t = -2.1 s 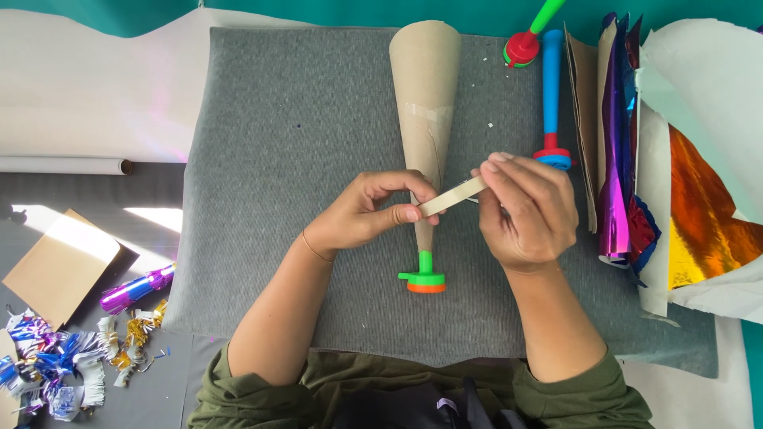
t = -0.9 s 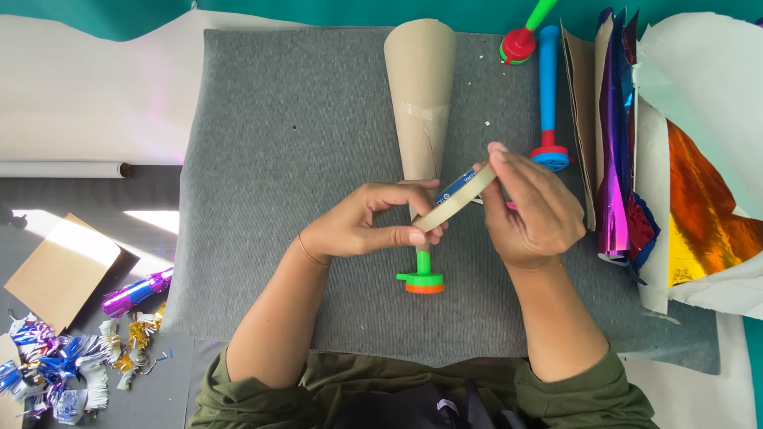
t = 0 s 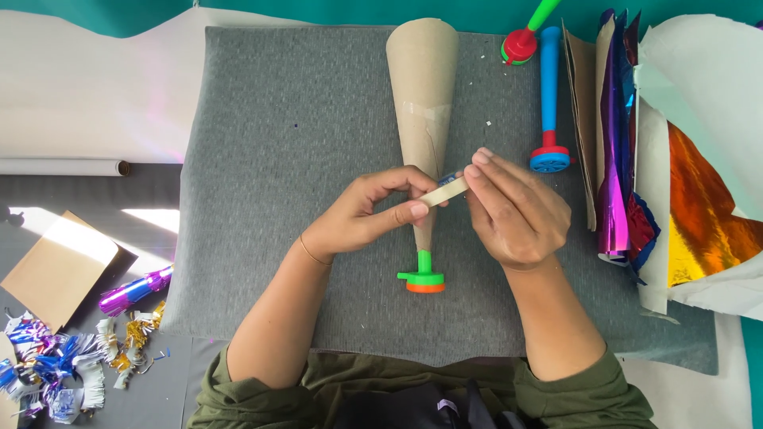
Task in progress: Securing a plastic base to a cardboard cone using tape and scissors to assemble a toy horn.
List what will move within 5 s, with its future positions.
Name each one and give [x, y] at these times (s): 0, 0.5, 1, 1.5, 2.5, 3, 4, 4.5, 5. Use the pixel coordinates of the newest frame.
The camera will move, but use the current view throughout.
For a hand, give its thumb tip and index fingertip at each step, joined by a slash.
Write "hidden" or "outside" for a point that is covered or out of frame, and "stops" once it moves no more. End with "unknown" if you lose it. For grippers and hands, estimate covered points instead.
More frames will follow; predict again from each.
roll of clear tape: [446, 189] [448, 161] [449, 177] [419, 204] [421, 211] [423, 195] [421, 199] [422, 205] [423, 196]
left hand: [428, 209]/[441, 200] [431, 203]/[441, 190] [415, 193]/[431, 197] [389, 170]/[413, 198] [420, 196]/[434, 180] [396, 168]/[404, 153] [424, 185]/[413, 205] [405, 171]/[404, 197] [401, 173]/[403, 195]
right hand: [470, 164]/[463, 165] [452, 181]/[426, 191] [490, 180]/[476, 161] [450, 230]/[425, 238] [426, 212]/[427, 247] [445, 209]/[414, 218] [430, 210]/[418, 224] [445, 221]/[410, 222] [444, 213]/[421, 217]

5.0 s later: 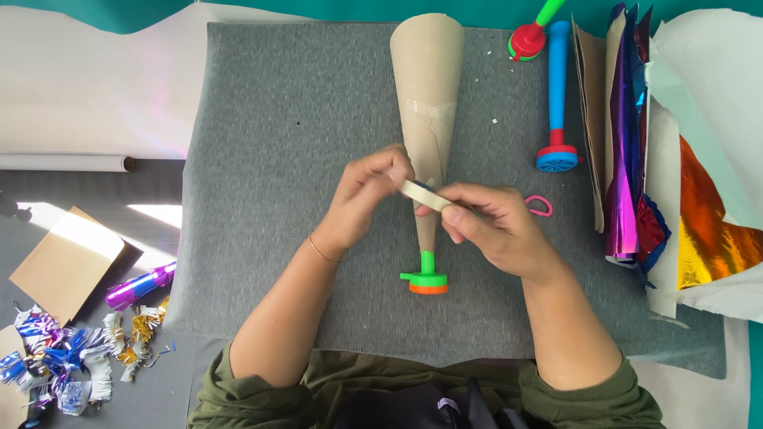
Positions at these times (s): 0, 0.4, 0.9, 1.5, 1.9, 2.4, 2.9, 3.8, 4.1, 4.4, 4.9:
roll of clear tape: [424, 195] [420, 202] [420, 197] [421, 203] [425, 211] [423, 211] [427, 215] [415, 162] [413, 161] [417, 167] [411, 160]
left hand: [402, 172]/[404, 194] [398, 167]/[391, 192] [419, 186]/[410, 204] [394, 165]/[394, 193] [409, 178]/[396, 203] [405, 169]/[394, 197] [410, 171]/[396, 199] [420, 187]/[404, 185] [439, 197]/[412, 186] [448, 204]/[421, 193] [441, 198]/[411, 187]
right hand: [446, 213]/[423, 217] [446, 221]/[413, 220] [439, 215]/[422, 220] [453, 225]/[425, 232] [450, 236]/[430, 252] [450, 236]/[429, 255] [457, 234]/[434, 253] [466, 164]/[464, 154] [466, 163]/[466, 155] [468, 161]/[472, 163] [485, 155]/[475, 147]

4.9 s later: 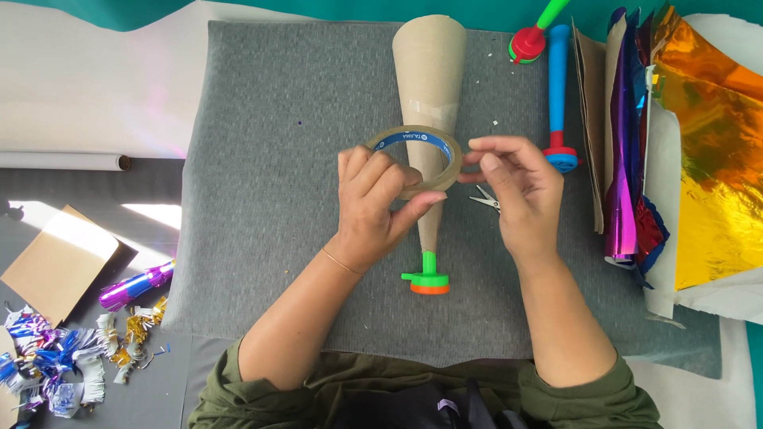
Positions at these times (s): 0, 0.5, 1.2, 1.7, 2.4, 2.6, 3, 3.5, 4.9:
roll of clear tape: [414, 160] [417, 166] [427, 150] [429, 158] [403, 142] [389, 152] [372, 174] [387, 186] [392, 188]
pink-handled scissors: [494, 203] [494, 203] [494, 203] [494, 203] [494, 203] [494, 203] [494, 203] [499, 226] [425, 203]
left hand: [444, 197]/[414, 186] [455, 208]/[426, 193] [455, 197]/[439, 180] [458, 200]/[441, 187] [425, 166]/[440, 145] [411, 169]/[424, 172] [402, 167]/[410, 169] [389, 161]/[409, 157] [401, 190]/[412, 154]
right hand: [487, 155]/[476, 147] [474, 155]/[468, 155] [484, 148]/[482, 133] [486, 149]/[482, 150] [463, 190]/[464, 194] [454, 189]/[456, 189] [517, 185]/[515, 167] [524, 246]/[525, 228] [458, 202]/[442, 181]

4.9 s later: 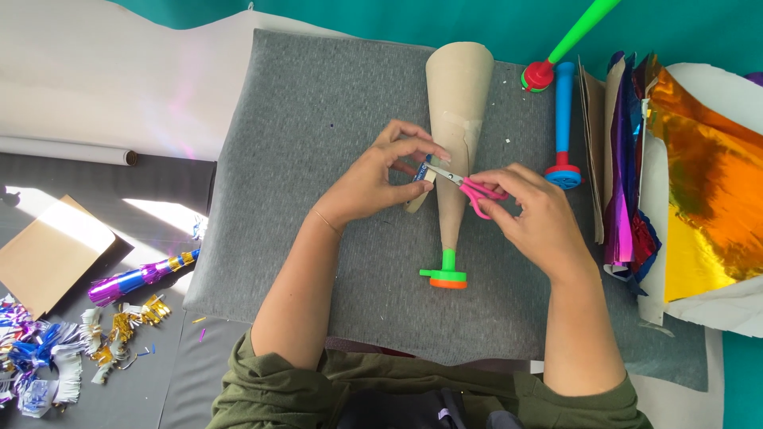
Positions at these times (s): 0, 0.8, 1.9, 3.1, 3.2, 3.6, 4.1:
cardboard cone horn with green and orange base: [455, 137] [455, 137] [455, 137] [455, 137] [455, 137] [445, 138] [475, 137]
roll of clear tape: [421, 186] [426, 182] [535, 231] stops
pink-handled scissors: [469, 187] [522, 212] [538, 195] stops
left hand: [429, 188]/[443, 156] [413, 194]/[421, 105] [450, 201]/[477, 169] [411, 140]/[413, 123] [413, 150]/[404, 131] [447, 164]/[415, 143] [473, 180]/[446, 151]
right hand: [479, 203]/[467, 182] [525, 234]/[531, 216] [521, 182]/[517, 160] [510, 158]/[504, 155] [493, 163]/[489, 160] [466, 174]/[460, 175] [500, 156]/[511, 149]

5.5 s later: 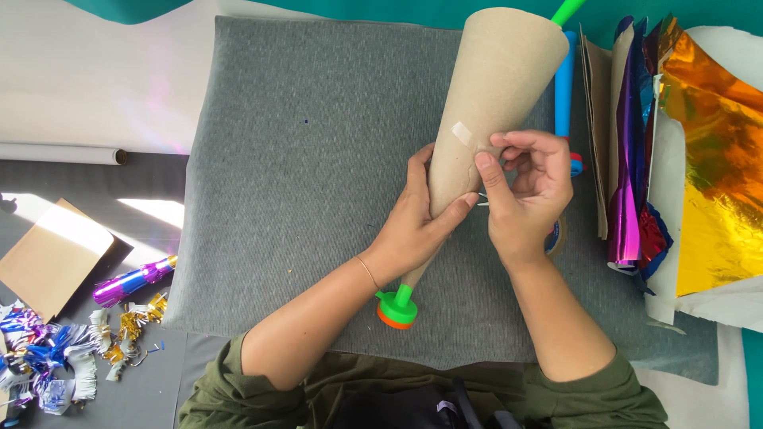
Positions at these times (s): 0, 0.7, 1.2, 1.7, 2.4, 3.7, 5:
cardboard cone horn with green and orange base: [470, 143] [486, 153] [477, 144] [379, 103] [254, 89] [486, 128] [460, 112]
left hand: [471, 194]/[433, 149] [489, 210]/[450, 149] [474, 199]/[440, 145] [362, 150]/[370, 113] [249, 103]/[289, 74] [416, 159]/[420, 159] [449, 182]/[417, 116]
right hand: [476, 149]/[511, 137] [517, 134]/[587, 112] [481, 145]/[564, 111] [412, 209]/[422, 144] [393, 242]/[392, 203] outside [444, 156]/[468, 94]

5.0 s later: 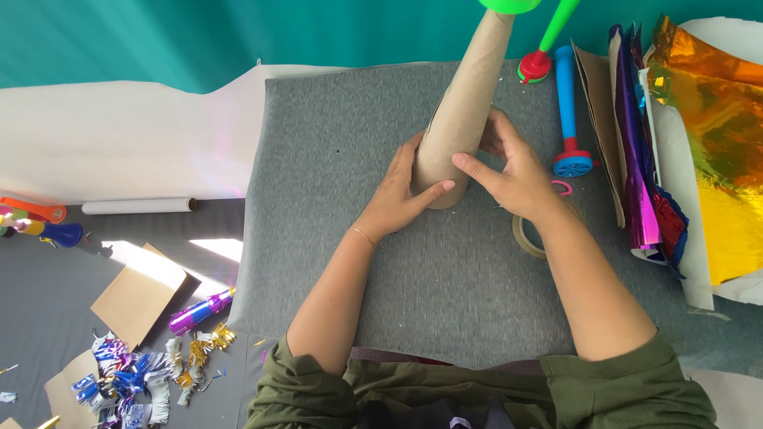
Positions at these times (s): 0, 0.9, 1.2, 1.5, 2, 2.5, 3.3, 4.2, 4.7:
cardboard cone horn with green and orange base: [460, 123] [331, 132] [348, 136] [378, 132] [354, 124] [333, 114] [351, 127] [390, 146] [384, 144]
pink-handled scissors: [553, 193] [553, 193] [553, 193] [553, 193] [536, 200] [540, 212] [513, 172] [496, 172] [492, 170]
left hand: [459, 184]/[428, 133] [346, 135]/[346, 102] [360, 145]/[364, 112] [345, 132]/[375, 130] [324, 129]/[345, 117] [306, 137]/[321, 113] [329, 159]/[330, 117] [362, 167]/[364, 114] [348, 176]/[353, 122]
right hand: [451, 161]/[467, 108] [465, 159]/[452, 155] [430, 184]/[432, 172] [452, 162]/[445, 161] [535, 209]/[536, 208] [563, 225]/[550, 198] [512, 194]/[501, 162] [483, 193]/[472, 175] [480, 191]/[471, 176]

